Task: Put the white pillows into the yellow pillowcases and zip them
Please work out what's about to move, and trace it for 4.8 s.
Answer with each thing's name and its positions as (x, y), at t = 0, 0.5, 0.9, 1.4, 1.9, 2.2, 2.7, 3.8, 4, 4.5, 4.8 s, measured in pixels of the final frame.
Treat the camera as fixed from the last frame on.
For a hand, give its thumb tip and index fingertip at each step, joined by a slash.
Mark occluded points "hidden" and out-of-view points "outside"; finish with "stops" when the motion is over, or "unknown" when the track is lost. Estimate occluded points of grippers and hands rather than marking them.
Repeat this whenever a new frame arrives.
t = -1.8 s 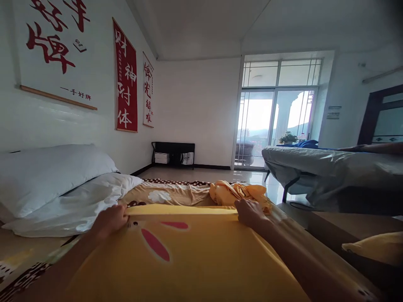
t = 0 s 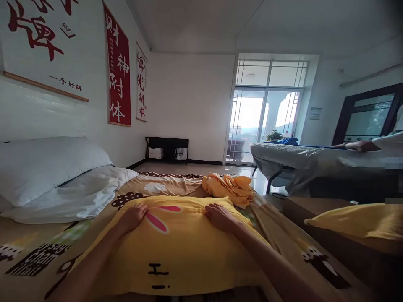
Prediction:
pillow in yellow rabbit-print pillowcase: (179, 228) (181, 224) (182, 221) (181, 215) (182, 218) (184, 215) (182, 216) (184, 217) (183, 217) (182, 214) (186, 204)
left hand: (147, 208)/(147, 213) (167, 204)/(163, 207) (175, 213)/(167, 210) (170, 201)/(169, 207) (170, 208)/(173, 206) (169, 214)/(175, 208) (157, 206)/(156, 213) (168, 210)/(163, 217) (164, 206)/(159, 215) (166, 191)/(162, 198) (169, 184)/(162, 192)
right hand: (207, 213)/(209, 217) (204, 209)/(205, 211) (193, 213)/(193, 207) (194, 208)/(192, 212) (200, 206)/(195, 208) (200, 198)/(200, 204) (198, 201)/(198, 206) (200, 199)/(202, 207) (199, 202)/(201, 210) (201, 197)/(202, 204) (203, 187)/(205, 196)

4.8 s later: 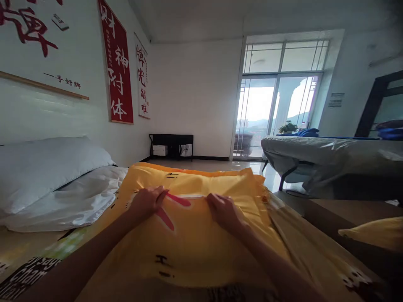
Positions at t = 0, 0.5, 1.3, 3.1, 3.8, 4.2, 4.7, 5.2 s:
pillow in yellow rabbit-print pillowcase: (188, 220) (194, 240) (194, 237) (188, 251) (186, 230) (180, 224) (175, 220) (173, 224)
left hand: (166, 193)/(158, 203) (174, 201)/(167, 212) (175, 202)/(171, 212) (137, 208)/(139, 208) (140, 206)/(135, 213) (127, 215)/(123, 220) (124, 223)/(122, 225) (122, 220)/(123, 224)
right hand: (209, 198)/(212, 209) (209, 212)/(209, 220) (203, 208)/(211, 221) (227, 215)/(223, 210) (154, 230)/(152, 219) (135, 238)/(133, 234) (140, 216)/(135, 219) (126, 238)/(127, 234)

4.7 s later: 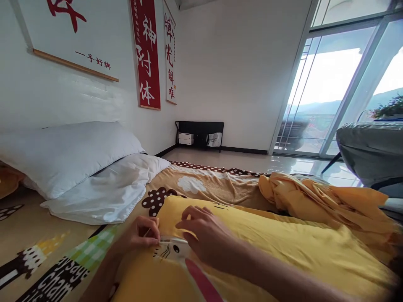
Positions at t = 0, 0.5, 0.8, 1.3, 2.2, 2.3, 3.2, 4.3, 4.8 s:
pillow in yellow rabbit-print pillowcase: (246, 264) (240, 266) (236, 259) (237, 263) (238, 265) (238, 266) (247, 284) outside (279, 300)
left hand: (159, 243)/(157, 244) (156, 237)/(158, 241) (156, 233)/(158, 234) (157, 243)/(157, 240) (157, 240)/(156, 238) (155, 241)/(156, 238) (156, 243)/(154, 241) (224, 270)/(223, 279) (223, 269)/(218, 282)
right hand: (184, 242)/(176, 244) (164, 273)/(164, 262) (174, 259)/(165, 254) (169, 244)/(166, 248) (165, 238)/(169, 241) (165, 235)/(169, 240) (249, 270)/(255, 278) (244, 269)/(230, 269) (235, 273)/(238, 278)

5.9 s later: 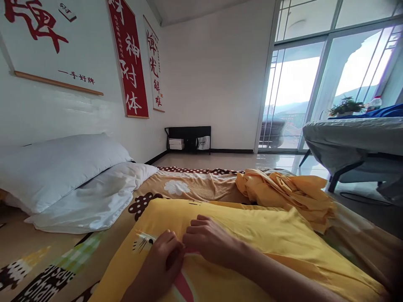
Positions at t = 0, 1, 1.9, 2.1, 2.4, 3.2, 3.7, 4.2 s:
pillow in yellow rabbit-print pillowcase: (217, 262) (222, 266) (219, 279) (222, 281) (224, 274) (222, 271) (220, 273) (221, 275)
left hand: (182, 246)/(180, 259) (176, 249)/(177, 259) (267, 301)/(281, 291) outside/(294, 294) outside outside outside outside
right hand: (186, 245)/(191, 248) (248, 246)/(253, 262) (321, 268)/(323, 282) (322, 265)/(322, 275) (316, 261)/(316, 271) (325, 284)/(322, 287) (328, 291)/(326, 291) (329, 288)/(326, 292)

